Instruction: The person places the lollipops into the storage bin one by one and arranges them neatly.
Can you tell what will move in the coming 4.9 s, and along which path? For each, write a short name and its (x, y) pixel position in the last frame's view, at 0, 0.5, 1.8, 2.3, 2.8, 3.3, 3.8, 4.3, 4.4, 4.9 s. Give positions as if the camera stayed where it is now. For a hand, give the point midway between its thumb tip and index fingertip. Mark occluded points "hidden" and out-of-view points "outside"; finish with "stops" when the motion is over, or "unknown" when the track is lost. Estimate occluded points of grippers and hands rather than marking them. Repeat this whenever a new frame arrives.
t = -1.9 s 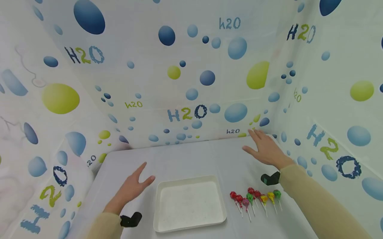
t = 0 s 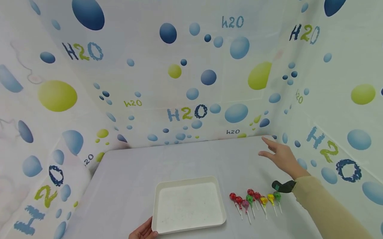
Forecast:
green lollipop: (278, 197) (278, 197) (279, 192) (237, 169) (176, 177) (162, 193) stops
right hand: (255, 146) (268, 166) (272, 189) (231, 167) (170, 175) (155, 192) (154, 192) (155, 190) (156, 189) (196, 172)

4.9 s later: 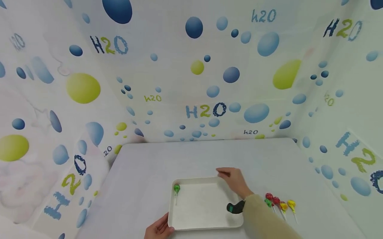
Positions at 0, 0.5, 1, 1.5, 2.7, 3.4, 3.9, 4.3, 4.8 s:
yellow lollipop: (292, 206) (292, 206) (292, 206) (291, 205) (218, 175) (183, 188) stops
right hand: (213, 172) (278, 183) (286, 201) (284, 202) (213, 173) (178, 187) stops

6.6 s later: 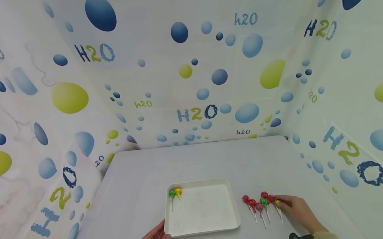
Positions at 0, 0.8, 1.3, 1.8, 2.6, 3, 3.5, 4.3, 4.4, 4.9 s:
yellow lollipop with red markings: (278, 204) (280, 190) (210, 180) (183, 198) stops
right hand: (270, 201) (273, 188) (204, 178) (177, 196) (176, 199) (176, 198) (191, 188) (268, 192) (266, 196) (266, 200)

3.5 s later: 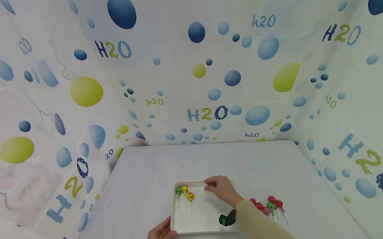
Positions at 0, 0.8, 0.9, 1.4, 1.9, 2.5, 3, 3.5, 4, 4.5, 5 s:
red lollipop: (279, 205) (279, 205) (279, 205) (280, 204) (271, 182) (210, 186) (199, 195) stops
right hand: (200, 185) (276, 194) (274, 198) (274, 202) (265, 181) (204, 184) (193, 194) stops

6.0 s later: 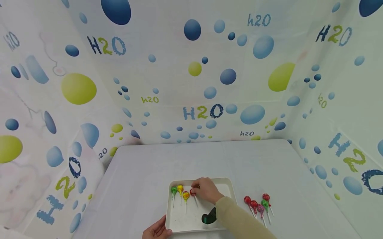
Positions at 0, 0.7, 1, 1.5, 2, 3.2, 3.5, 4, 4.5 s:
right hand: (187, 190) (186, 195) (187, 193) (187, 191) (186, 196) (198, 182) (237, 170) (260, 190) (260, 196)

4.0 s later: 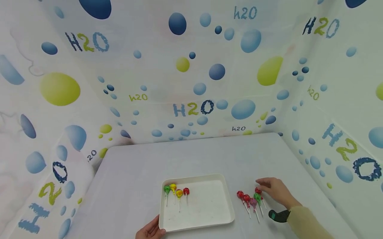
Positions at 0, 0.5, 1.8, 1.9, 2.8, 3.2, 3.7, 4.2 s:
red lollipop: (259, 191) (258, 190) (212, 177) (203, 182) (192, 194) stops
right hand: (252, 185) (252, 190) (207, 175) (199, 180) (187, 192) (187, 191) (195, 183) (237, 172)

